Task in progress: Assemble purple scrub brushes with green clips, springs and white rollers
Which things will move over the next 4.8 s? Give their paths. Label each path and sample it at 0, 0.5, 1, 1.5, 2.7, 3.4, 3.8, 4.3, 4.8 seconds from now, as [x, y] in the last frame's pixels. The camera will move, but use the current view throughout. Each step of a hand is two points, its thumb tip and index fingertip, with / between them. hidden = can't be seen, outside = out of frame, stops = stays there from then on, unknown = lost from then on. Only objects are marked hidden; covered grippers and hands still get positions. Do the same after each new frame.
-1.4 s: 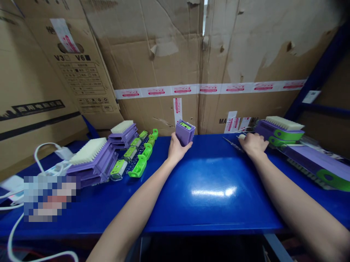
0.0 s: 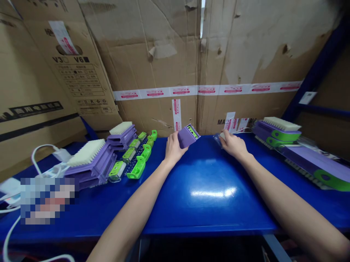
purple scrub brush: [188, 136] [192, 142] [193, 143] [192, 143] [193, 144] [195, 143] [194, 142] stops
white roller with green base: [221, 138] [219, 136] [210, 141] [208, 141] [207, 142] [207, 146] [206, 143] stops
left hand: [187, 145]/[180, 132] [185, 148]/[186, 135] stops
right hand: [220, 138]/[222, 133] [217, 137]/[218, 132] [210, 137]/[209, 134] [204, 143]/[206, 135] [204, 146]/[206, 131] [208, 134]/[200, 138] [207, 136]/[200, 142] stops

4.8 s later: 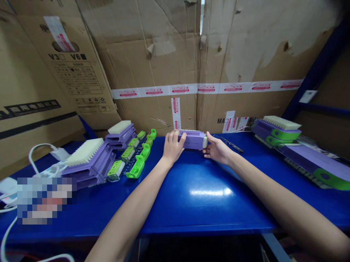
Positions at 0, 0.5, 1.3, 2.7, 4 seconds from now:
white roller with green base: [205, 141] [199, 136] [199, 135] [206, 144] [210, 139]
clear plastic cover: hidden [218, 142] [200, 146] [205, 147] hidden
left hand: [183, 146]/[186, 134] [179, 146]/[181, 132] [179, 144]/[179, 131] [184, 148]/[186, 136] [194, 150]/[189, 134]
right hand: [206, 133]/[198, 142] [227, 126]/[220, 128] [203, 147]/[205, 131] [203, 144]/[204, 129] [206, 138]/[208, 134]

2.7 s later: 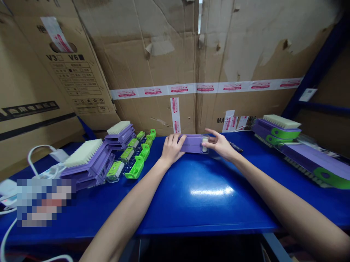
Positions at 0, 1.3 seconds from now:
left hand: [183, 148]/[185, 136] [193, 150]/[188, 134]

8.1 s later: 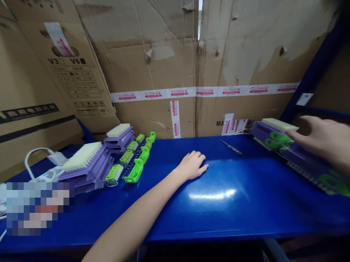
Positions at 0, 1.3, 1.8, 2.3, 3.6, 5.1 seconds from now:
purple scrub brush: [120, 135] [120, 135] [120, 135] [120, 135] [125, 131] [191, 145]
left hand: [209, 166]/[205, 161] [209, 166]/[205, 160] [209, 166]/[205, 161] [209, 166]/[205, 161] [133, 130]/[114, 123] [193, 147]/[188, 132]

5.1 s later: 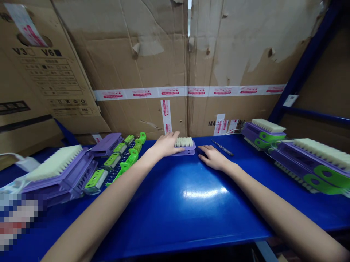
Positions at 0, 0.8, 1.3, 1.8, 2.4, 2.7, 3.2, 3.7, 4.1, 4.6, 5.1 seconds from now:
purple scrub brush: [182, 146] [180, 147] [180, 147] [180, 147] [183, 146] [186, 149] [185, 149] [187, 149] [189, 150] stops
green plastic clip: [118, 178] [118, 185] [174, 165] [196, 150] [198, 154] [200, 155] [201, 155] [201, 155] [204, 158] stops
left hand: [184, 149]/[179, 133] [131, 175]/[125, 176] [173, 170]/[171, 173] [195, 156]/[195, 156] [182, 156]/[176, 141] [184, 158]/[178, 143] [185, 159]/[178, 143] [186, 161]/[179, 142] [188, 162]/[179, 143] [185, 162]/[180, 142] [186, 160]/[184, 144]
right hand: [199, 155]/[197, 148] [200, 155]/[197, 148] [199, 150]/[197, 141] [196, 151]/[194, 140] [201, 143]/[203, 139] [202, 143]/[203, 139] [202, 142]/[204, 139] [202, 142]/[203, 139] [204, 141]/[203, 139] [205, 140]/[204, 140] [206, 140]/[204, 138]

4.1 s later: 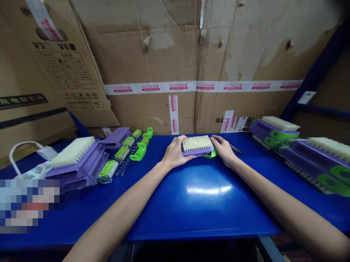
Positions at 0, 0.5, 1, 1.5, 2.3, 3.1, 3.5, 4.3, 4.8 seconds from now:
purple scrub brush: [196, 145] [196, 145] [197, 146] [197, 148] [188, 150] [189, 148] [189, 149] [189, 149] [193, 149]
green plastic clip: [211, 154] [210, 153] [212, 155] [212, 157] [206, 156] [206, 154] [204, 151] [205, 149] [205, 145]
left hand: [194, 157]/[187, 138] [192, 157]/[187, 137] [193, 155]/[191, 139] [195, 155]/[195, 140] [202, 164]/[198, 141] [197, 157]/[199, 137] [196, 156]/[199, 141] [197, 157]/[201, 142] [196, 156]/[197, 138]
right hand: [211, 137]/[210, 135] [212, 136]/[211, 137] [214, 136]/[211, 134] [213, 136]/[209, 135] [206, 138]/[202, 136] [207, 139]/[205, 133] [207, 141]/[204, 133] [202, 143]/[202, 131] [203, 143]/[202, 132]

